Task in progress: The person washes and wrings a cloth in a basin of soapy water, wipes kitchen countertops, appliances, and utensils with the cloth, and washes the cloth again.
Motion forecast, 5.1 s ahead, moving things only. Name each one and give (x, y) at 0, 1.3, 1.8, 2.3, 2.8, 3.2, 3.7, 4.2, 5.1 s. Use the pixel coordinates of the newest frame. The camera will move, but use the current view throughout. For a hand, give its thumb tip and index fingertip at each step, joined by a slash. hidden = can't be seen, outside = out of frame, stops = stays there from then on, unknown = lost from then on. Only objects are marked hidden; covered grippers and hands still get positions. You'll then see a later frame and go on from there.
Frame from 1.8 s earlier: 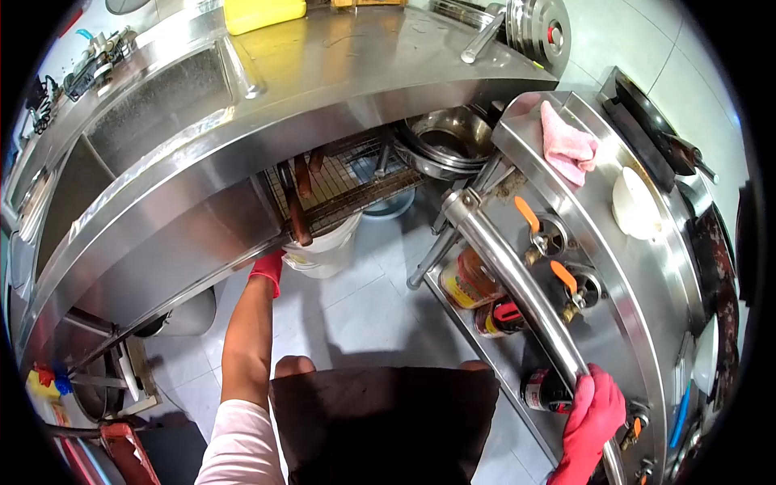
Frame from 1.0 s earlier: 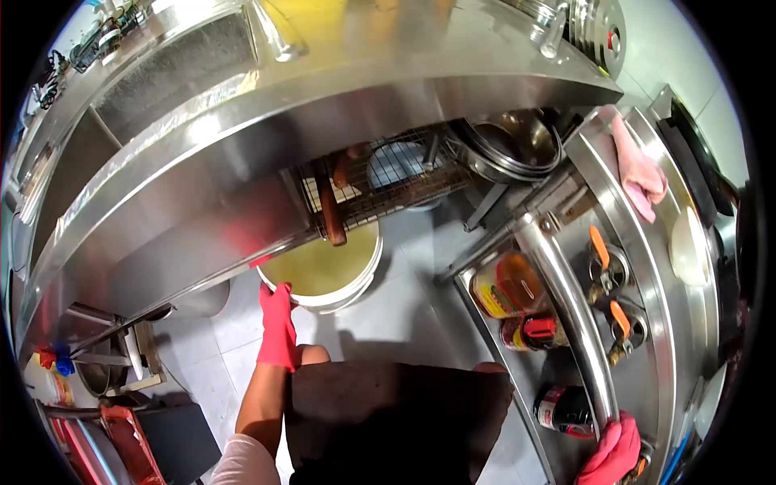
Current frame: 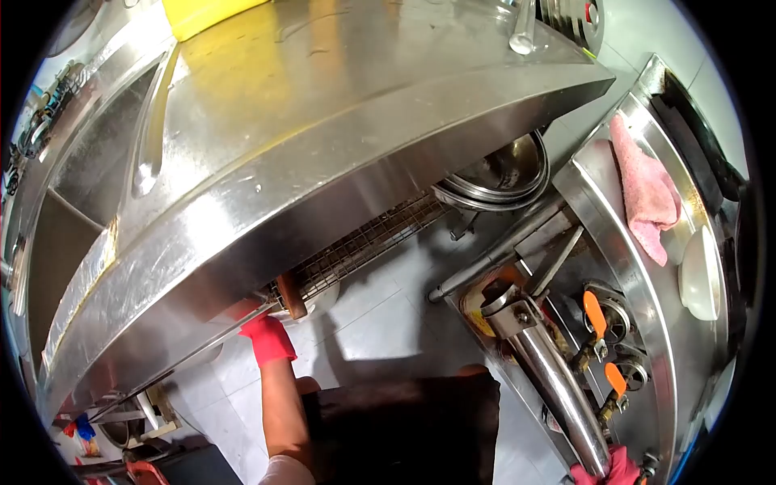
light blue plastic basin: hidden hidden (402, 272) outside hidden hidden hidden hidden outside
long-handled steel ladle: (525, 22) (525, 22) (525, 22) (525, 22) (525, 22) (525, 22) outside outside outside

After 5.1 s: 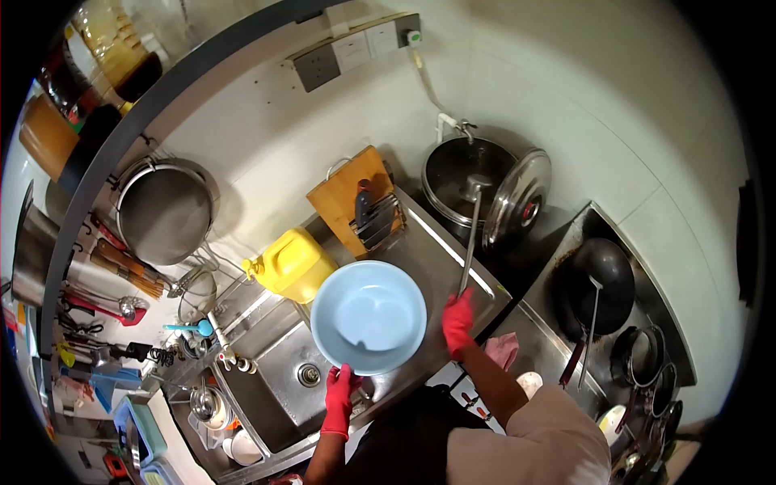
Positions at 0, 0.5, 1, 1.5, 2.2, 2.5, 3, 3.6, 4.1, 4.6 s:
light blue plastic basin: (367, 318) (368, 321) (360, 335) (360, 335) (360, 335) (360, 335) (361, 333) (350, 335) (297, 365) (275, 343)
pink cloth: (502, 350) (503, 350) (498, 360) (397, 367) (336, 315) (264, 372) stops
long-handled steel ladle: (472, 236) (457, 256) stops
left hand: (344, 365)/(345, 365) (341, 366)/(340, 363) (322, 383)/(308, 375) (389, 367)/(369, 318) (302, 344)/(306, 338) (346, 384)/(340, 370) (350, 372)/(349, 368) (342, 375)/(338, 373) (303, 408)/(291, 407) (267, 390)/(252, 380)
right hand: (453, 294)/(467, 288) (486, 347)/(495, 344) (506, 343)/(505, 343) (406, 352)/(403, 344) (383, 313)/(373, 306) (413, 347)/(404, 337) (413, 333)/(416, 325) (395, 342)/(402, 329) (327, 343)/(332, 323) (230, 254)/(241, 248)

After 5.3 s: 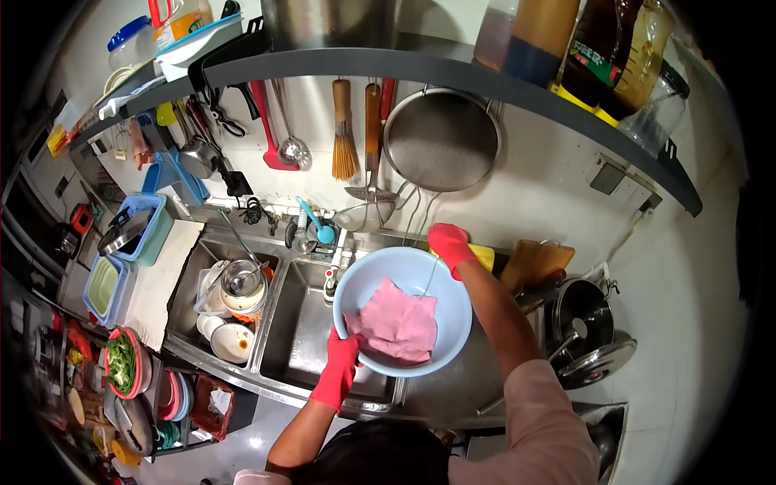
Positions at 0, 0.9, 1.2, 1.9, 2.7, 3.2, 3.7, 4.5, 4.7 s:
light blue plastic basin: (403, 312) (392, 316) (392, 317) (394, 313) (411, 335) (423, 372) (456, 365) stops
long-handled steel ladle: (553, 355) (553, 355) (553, 355) (553, 355) (553, 355) (540, 366) (549, 360) (571, 327) (572, 332)
left hand: (360, 336)/(349, 318) (360, 338)/(347, 317) (360, 338)/(346, 316) (359, 337)/(348, 318) (361, 358)/(349, 342) (365, 383)/(355, 362) (401, 374)/(391, 352) (408, 382)/(394, 380) (411, 382)/(410, 383)
right hand: (429, 228)/(435, 235) (430, 224)/(435, 228) (431, 223)/(433, 227) (429, 226)/(435, 231) (533, 345)/(526, 343) (506, 400)/(506, 405) (512, 394)/(514, 399) (571, 340)/(573, 347) (568, 361)/(566, 369)

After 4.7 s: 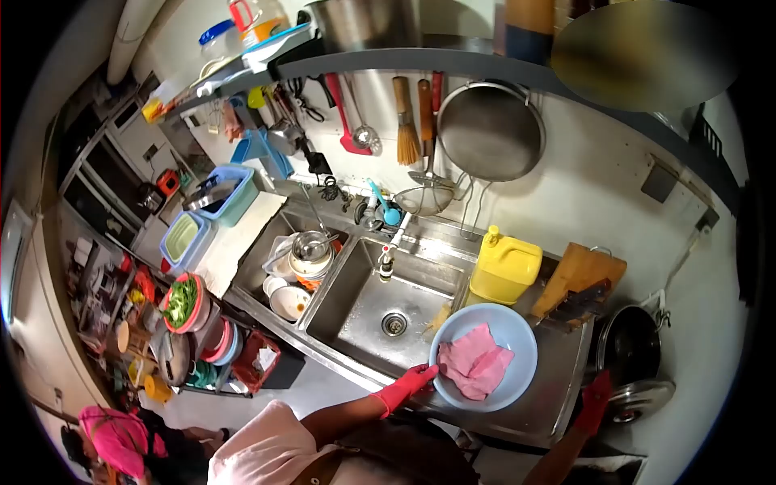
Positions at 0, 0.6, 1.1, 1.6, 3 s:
long-handled steel ladle: (615, 359) (599, 379) (578, 418) (493, 439) (478, 448)
right hand: (599, 387)/(594, 395) (585, 425)/(586, 433) (531, 482)/outside outside outside

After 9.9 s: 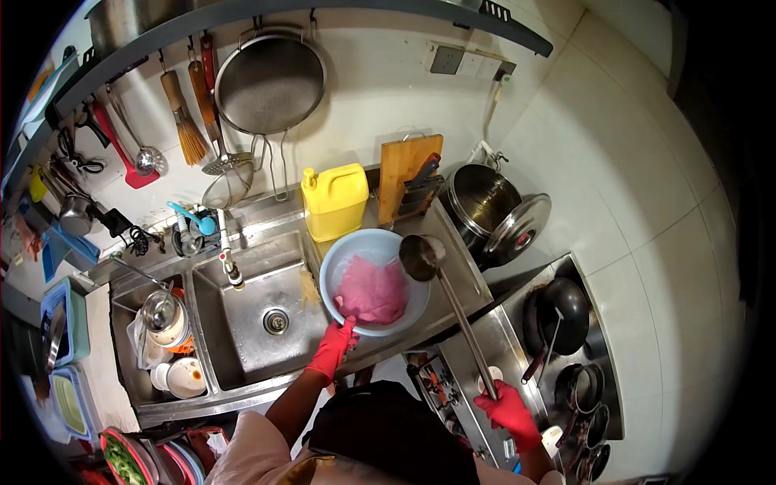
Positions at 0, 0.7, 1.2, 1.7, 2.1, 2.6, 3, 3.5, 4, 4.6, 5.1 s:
light blue plastic basin: (375, 283) (375, 281) (376, 281) (374, 282) (375, 281) (333, 295) (278, 319) (255, 302) (258, 303) (249, 309) (251, 307)
long-handled steel ladle: (456, 315) (496, 266) (477, 249) (471, 254) stops
left hand: (352, 317)/(351, 325) (351, 317)/(338, 309) (352, 315)/(347, 313) (353, 316)/(352, 316) (352, 321)/(353, 323) (318, 343)/(318, 341) (278, 364)/(281, 364) (256, 343)/(254, 342) (258, 340)/(254, 340) (251, 349)/(248, 348) (254, 347)/(252, 347)
right hand: (479, 399)/(486, 397) (485, 338)/(488, 342) (459, 289)/(471, 288) (439, 291)/(441, 293) (419, 283)/(418, 293) (374, 300)/(383, 308) (307, 307)/(321, 317) (223, 265)/(237, 255) (230, 257)/(223, 253) (275, 318)/(278, 322) (278, 322)/(279, 323)

